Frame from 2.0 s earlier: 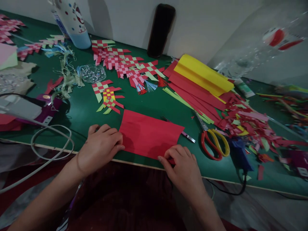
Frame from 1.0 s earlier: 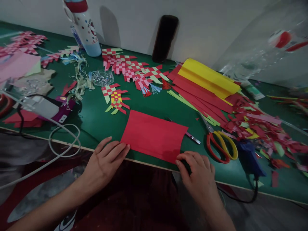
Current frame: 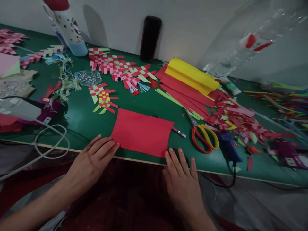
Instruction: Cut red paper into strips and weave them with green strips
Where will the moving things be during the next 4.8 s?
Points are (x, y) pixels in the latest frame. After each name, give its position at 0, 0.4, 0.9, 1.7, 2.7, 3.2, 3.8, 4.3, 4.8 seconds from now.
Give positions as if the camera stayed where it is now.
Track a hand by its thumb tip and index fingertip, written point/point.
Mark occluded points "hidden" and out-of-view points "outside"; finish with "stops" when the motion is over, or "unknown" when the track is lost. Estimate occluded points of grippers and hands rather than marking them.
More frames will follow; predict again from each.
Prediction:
red paper sheet: (142, 133) (133, 133) (122, 132) stops
slim purple craft knife: (175, 130) (175, 130) (175, 130) (174, 147) (165, 161) (166, 156) (165, 153) (165, 151) (163, 147)
left hand: (105, 154)/(120, 146) (115, 163)/(124, 157) (124, 158)/(132, 154) (148, 151)/(147, 135) (148, 153)/(146, 135) (147, 153)/(148, 136) (148, 153)/(147, 136) (148, 153)/(148, 135) (149, 155)/(146, 133)
right hand: (166, 168)/(163, 152) (155, 162)/(151, 147) (145, 144)/(135, 138) (180, 155)/(173, 144) (172, 166)/(165, 157) (172, 161)/(166, 152) (170, 158)/(164, 150) (169, 154)/(164, 146) (167, 150)/(161, 144)

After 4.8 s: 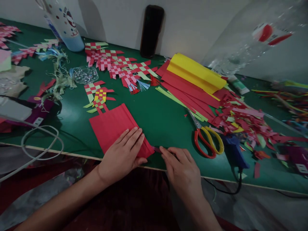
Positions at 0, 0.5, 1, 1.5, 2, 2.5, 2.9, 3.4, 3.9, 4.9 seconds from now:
red paper sheet: (120, 135) (120, 136) (121, 137) (121, 140) (121, 144) stops
slim purple craft knife: (163, 151) (162, 149) (161, 146) (161, 146) (159, 150) (159, 149) (158, 146) (156, 143) (156, 142) (153, 137)
left hand: (147, 159)/(145, 136) (148, 159)/(144, 136) (148, 159)/(144, 135) (145, 159)/(141, 129) (145, 165)/(139, 133) (145, 165)/(139, 132) (145, 165)/(139, 132) (145, 166)/(139, 132) (139, 155)/(137, 126) (139, 156)/(135, 124)
right hand: (167, 155)/(160, 147) (165, 152)/(159, 145) (164, 148)/(158, 141) (164, 149)/(159, 143) (163, 153)/(157, 146) (163, 152)/(157, 145) (162, 149)/(156, 142) (160, 145)/(154, 139) (159, 145)/(153, 139) (156, 140)/(151, 134)

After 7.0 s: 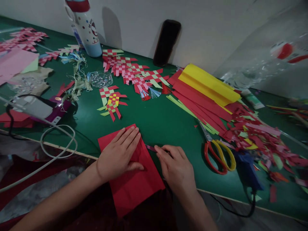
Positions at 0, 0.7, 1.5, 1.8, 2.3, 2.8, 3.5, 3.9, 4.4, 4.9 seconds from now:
slim purple craft knife: (157, 151) (158, 146) (155, 145) (153, 143) (151, 138) (150, 135) (150, 133) (151, 132) (159, 125) (166, 130)
right hand: (161, 153)/(155, 146) (159, 148)/(154, 142) (156, 146)/(151, 140) (155, 144)/(151, 138) (153, 141)/(149, 135) (151, 137)/(148, 131) (151, 135)/(148, 129) (152, 133)/(148, 128) (160, 129)/(158, 122) (154, 152)/(152, 139)

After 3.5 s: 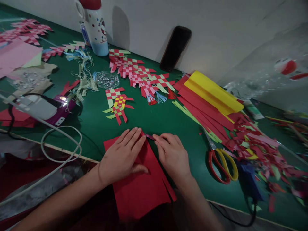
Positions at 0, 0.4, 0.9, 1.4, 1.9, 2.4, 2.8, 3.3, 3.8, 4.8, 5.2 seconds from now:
red paper sheet: (136, 175) (136, 174) (136, 175) (134, 173) (145, 175) (188, 121) (241, 150) stops
slim purple craft knife: (156, 139) (157, 138) (165, 131) (173, 137) stops
narrow red paper strip: hidden hidden hidden (155, 150) (180, 151) (234, 187) (214, 176) (189, 150) (163, 151) (149, 145) (143, 147)
left hand: (149, 173)/(145, 136) (149, 172)/(145, 136) (149, 171)/(145, 136) (149, 163)/(146, 133) (143, 140)/(154, 128) (183, 106)/(178, 91) (226, 131)/(222, 117) (201, 166)/(190, 155) (174, 158)/(170, 146) (138, 140)/(128, 120) (155, 174)/(158, 159)
right hand: (158, 141)/(154, 135) (158, 140)/(154, 134) (167, 135)/(164, 128) (161, 159)/(158, 145) (193, 163)/(184, 157) (226, 191)/(217, 182) (215, 188)/(206, 178) (192, 170)/(185, 160) (173, 173)/(166, 162) (167, 165)/(161, 159) (181, 140)/(178, 135)

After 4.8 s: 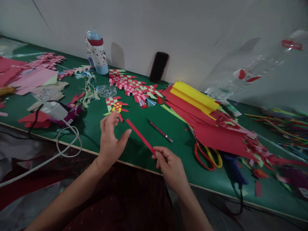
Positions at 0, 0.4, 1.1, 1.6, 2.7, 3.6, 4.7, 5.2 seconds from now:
slim purple craft knife: (160, 131) (160, 130) (175, 157) (172, 161) (167, 157) (165, 158) (165, 155) (163, 154)
narrow red paper strip: (141, 137) (137, 141) (136, 138) (137, 139) (137, 139) (133, 139) stops
left hand: (131, 130)/(122, 114) (147, 161)/(149, 150) (143, 156)/(148, 148) (144, 157)/(148, 146) (144, 158)/(149, 148) (146, 160)/(148, 149) (148, 178)/(149, 153) (149, 177)/(148, 150)
right hand: (156, 151)/(151, 149) (167, 133)/(166, 130) (179, 162)/(174, 155) (177, 165)/(171, 158) (172, 160)/(166, 153) (171, 161)/(165, 155) (170, 156)/(163, 152) (169, 155)/(161, 152)

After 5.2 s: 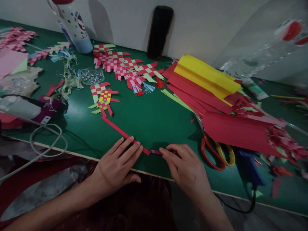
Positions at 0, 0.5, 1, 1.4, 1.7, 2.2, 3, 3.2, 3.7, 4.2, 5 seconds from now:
slim purple craft knife: (161, 153) (160, 150) (158, 147) (156, 154) (156, 154) (156, 153) (154, 152) (154, 151) (153, 150) (150, 148) (151, 151)
narrow red paper strip: (126, 135) (126, 136) (126, 135) (128, 139) (128, 140) (129, 139) (129, 139) (128, 140) (129, 140) (129, 139) (129, 142)
left hand: (143, 181)/(143, 149) (143, 183)/(143, 148) (144, 183)/(139, 145) (142, 183)/(141, 150) (136, 173)/(137, 144) (136, 172)/(139, 146) (136, 171)/(140, 148) (136, 176)/(143, 151) (134, 182)/(144, 156) (135, 182)/(143, 155) (133, 182)/(139, 151)
right hand: (168, 154)/(159, 150) (168, 152)/(160, 147) (163, 148)/(156, 145) (163, 155)/(155, 151) (162, 157)/(154, 152) (162, 155)/(154, 151) (161, 153)/(153, 149) (161, 152)/(153, 148) (159, 151)/(152, 147) (157, 150)/(149, 146) (157, 154)/(150, 148)

